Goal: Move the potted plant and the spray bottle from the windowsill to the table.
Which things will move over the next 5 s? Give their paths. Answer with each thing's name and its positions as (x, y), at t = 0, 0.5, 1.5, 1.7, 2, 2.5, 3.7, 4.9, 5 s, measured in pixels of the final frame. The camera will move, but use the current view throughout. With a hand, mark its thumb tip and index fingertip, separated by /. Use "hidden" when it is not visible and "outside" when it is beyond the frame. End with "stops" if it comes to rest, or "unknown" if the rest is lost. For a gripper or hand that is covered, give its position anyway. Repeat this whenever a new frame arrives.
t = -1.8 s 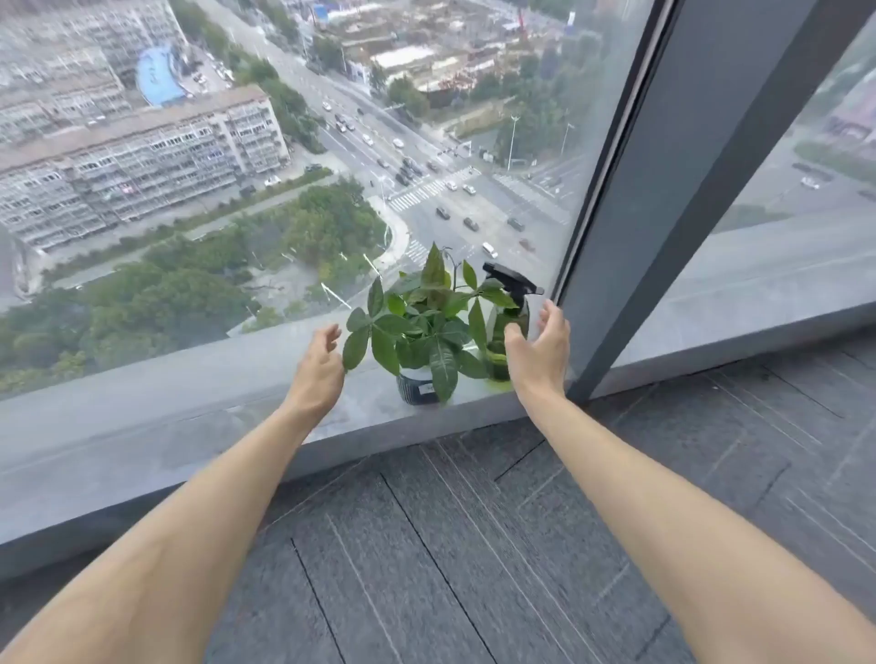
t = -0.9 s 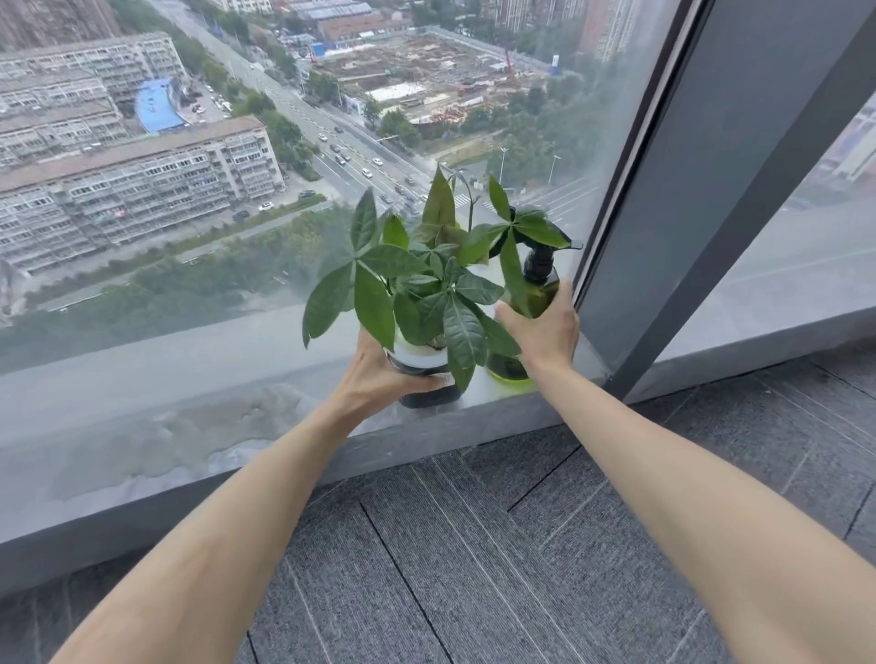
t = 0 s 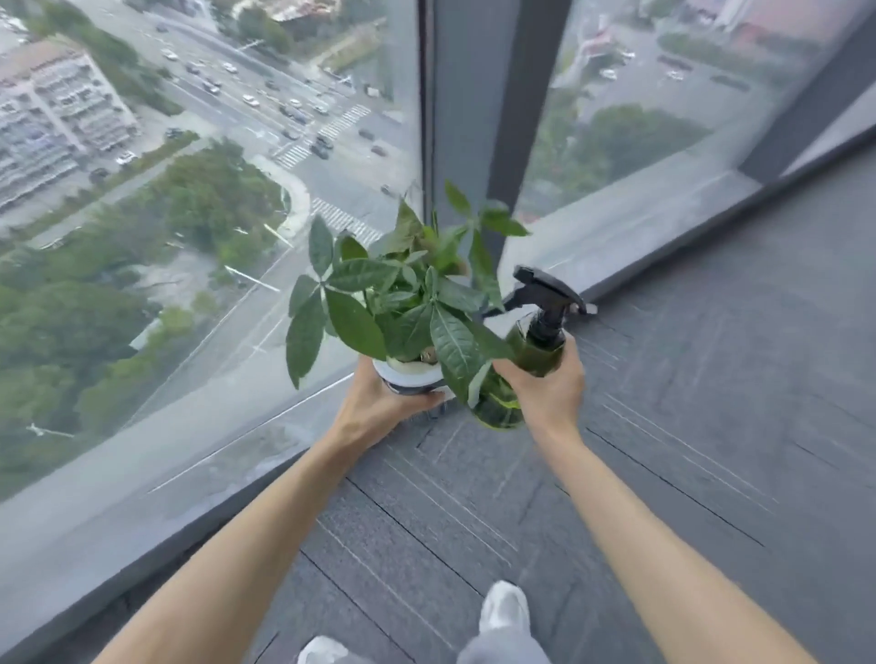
potted green plant: (408, 315) hidden outside outside outside outside outside outside outside
green spray bottle: (528, 353) outside outside outside outside outside outside outside outside
left hand: (444, 398)/(428, 340) outside outside outside outside outside outside outside outside
right hand: (492, 357)/(529, 331) outside outside outside outside outside outside outside outside

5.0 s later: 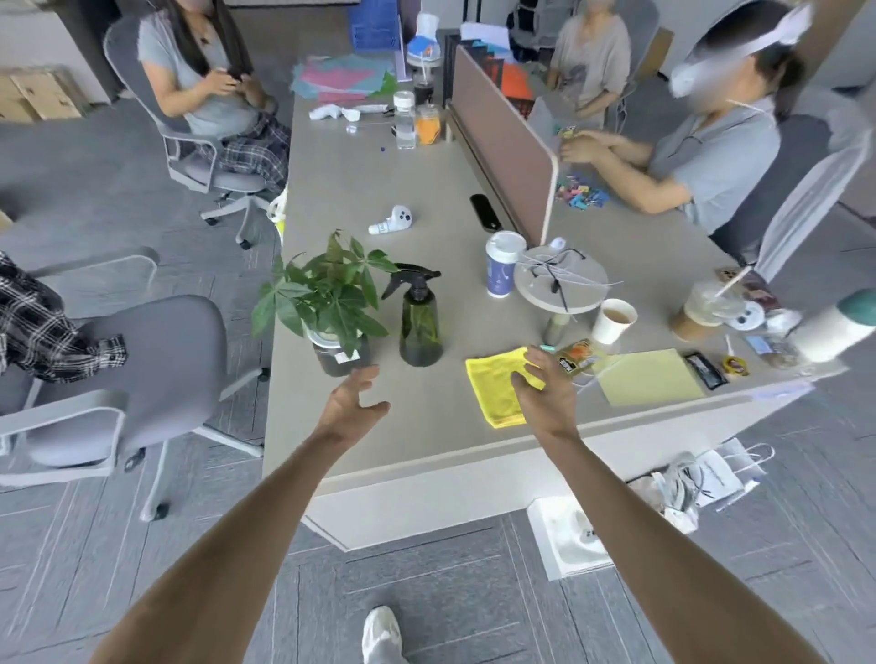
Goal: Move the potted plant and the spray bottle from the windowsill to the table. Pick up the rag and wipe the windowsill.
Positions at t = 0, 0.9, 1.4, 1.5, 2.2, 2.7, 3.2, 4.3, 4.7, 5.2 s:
yellow rag: (500, 386) (511, 386) (569, 387) (609, 392) outside outside outside outside outside outside
left hand: (384, 408)/(377, 375) (491, 369)/(487, 347) (531, 395)/(522, 372) (574, 403)/(566, 377) outside outside outside unknown
right hand: (515, 376)/(524, 354) (539, 396)/(547, 394) (585, 385)/(600, 383) (626, 384)/(638, 383) outside outside outside unknown

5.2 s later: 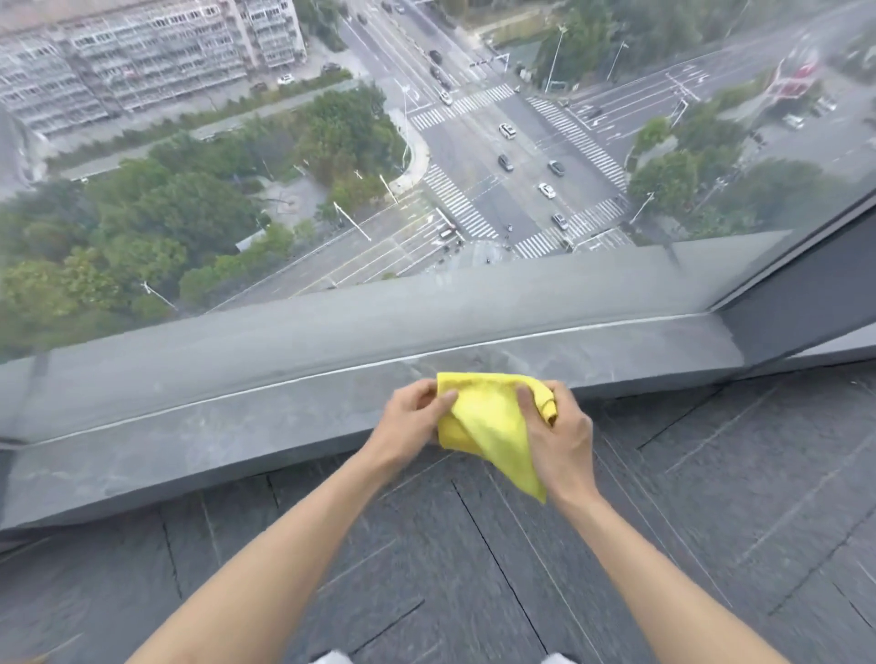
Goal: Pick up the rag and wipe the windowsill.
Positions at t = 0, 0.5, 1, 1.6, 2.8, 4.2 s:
yellow rag: (493, 422) (519, 374) (525, 367) (500, 373) (366, 388) (474, 370)
left hand: (455, 394)/(462, 395) (488, 349)/(484, 350) (368, 386)/(375, 373) (302, 415)/(299, 394) (290, 420)/(291, 391) (294, 420)/(291, 388)
right hand: (518, 386)/(524, 401) (547, 352)/(562, 327) (493, 379)/(504, 341) (473, 372)/(473, 358) (336, 403)/(332, 393) (453, 379)/(440, 365)

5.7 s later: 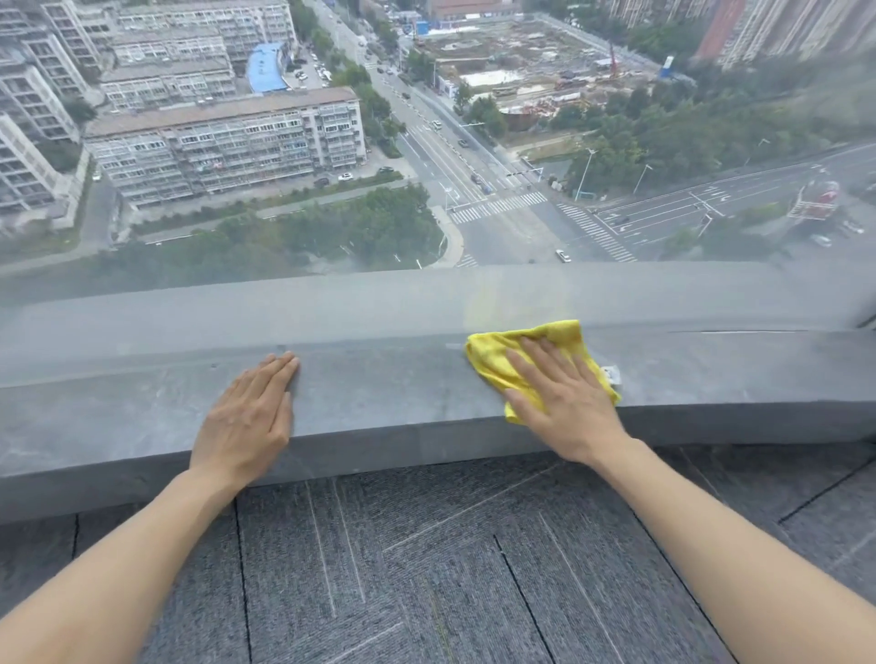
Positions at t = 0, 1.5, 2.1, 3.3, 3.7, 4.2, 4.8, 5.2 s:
yellow rag: (537, 364) (520, 363) (540, 362) (356, 387) (366, 389) (464, 327) outside hidden
left hand: (287, 398)/(291, 361) (407, 383)/(415, 357) (407, 384)/(413, 356) (285, 403)/(313, 363) (326, 366)/(337, 386) (365, 284)/(400, 287) unknown
right hand: (514, 390)/(510, 346) (505, 379)/(497, 343) (512, 378)/(506, 347) (325, 422)/(306, 397) (380, 380)/(362, 386) (472, 293)/(466, 298) outside unknown

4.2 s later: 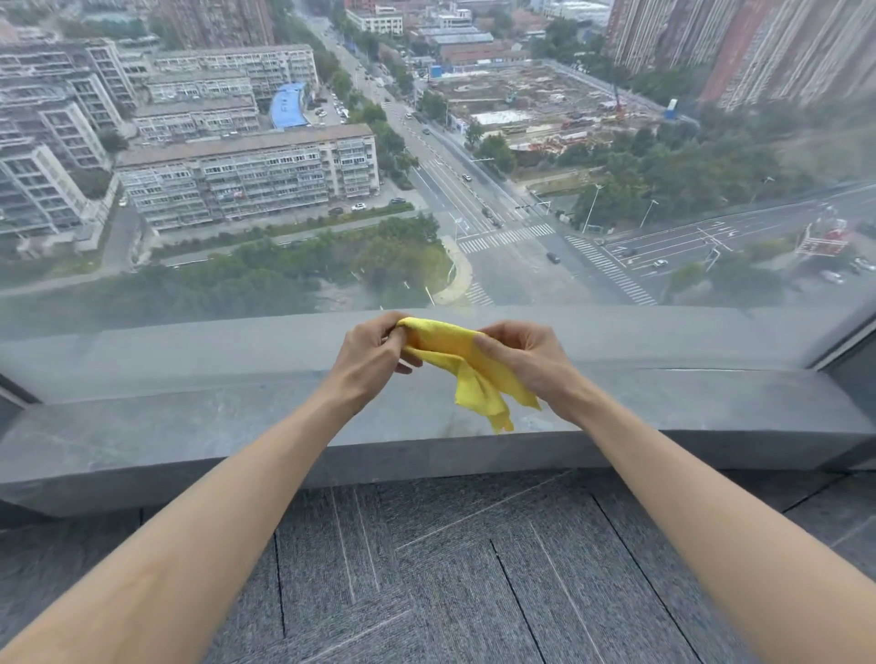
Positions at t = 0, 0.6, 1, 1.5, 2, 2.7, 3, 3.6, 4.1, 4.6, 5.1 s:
yellow rag: (468, 364) (625, 184) hidden hidden hidden hidden hidden hidden hidden hidden hidden
left hand: (395, 330)/(421, 333) (574, 16)/outside unknown
right hand: (474, 339)/(470, 342) (684, 121)/(671, 144) unknown

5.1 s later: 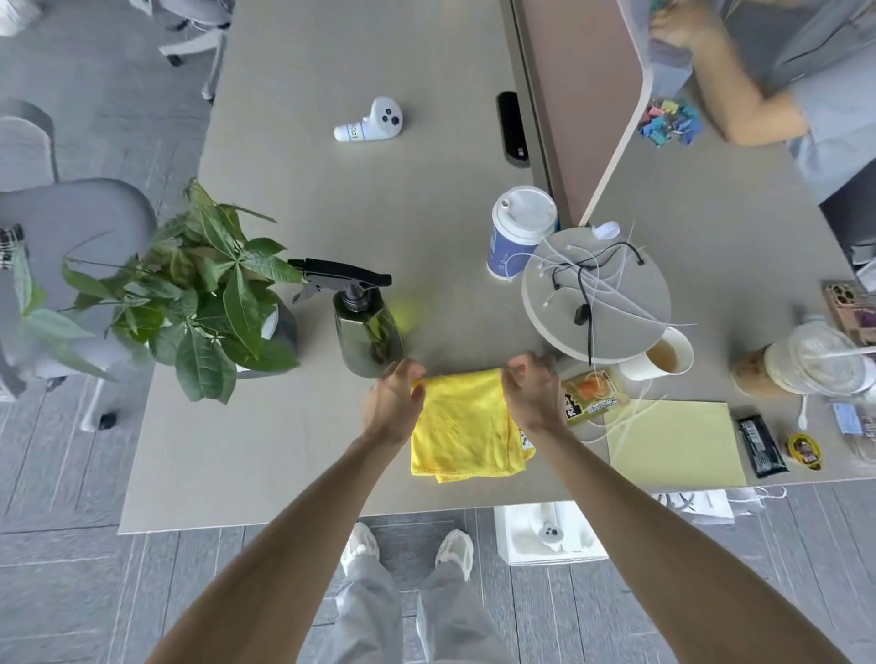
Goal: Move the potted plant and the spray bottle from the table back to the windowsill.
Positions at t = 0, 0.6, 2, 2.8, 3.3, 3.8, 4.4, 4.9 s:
potted green plant: (203, 304) (203, 304) (234, 295) (201, 307) (133, 359) outside hidden hidden
green spray bottle: (364, 323) (364, 323) (365, 314) (357, 345) (407, 558) hidden hidden hidden
yellow rag: (467, 426) (450, 442) (450, 442) (450, 442) (450, 442) (450, 442) hidden hidden
left hand: (416, 385)/(419, 373) (353, 387)/(359, 379) (243, 387)/(241, 314) (241, 404)/(217, 324) (212, 525)/(176, 386) outside unknown
right hand: (503, 374)/(508, 367) (444, 375)/(436, 365) (324, 319)/(387, 293) (316, 341)/(365, 325) (335, 545)/(444, 516) unknown

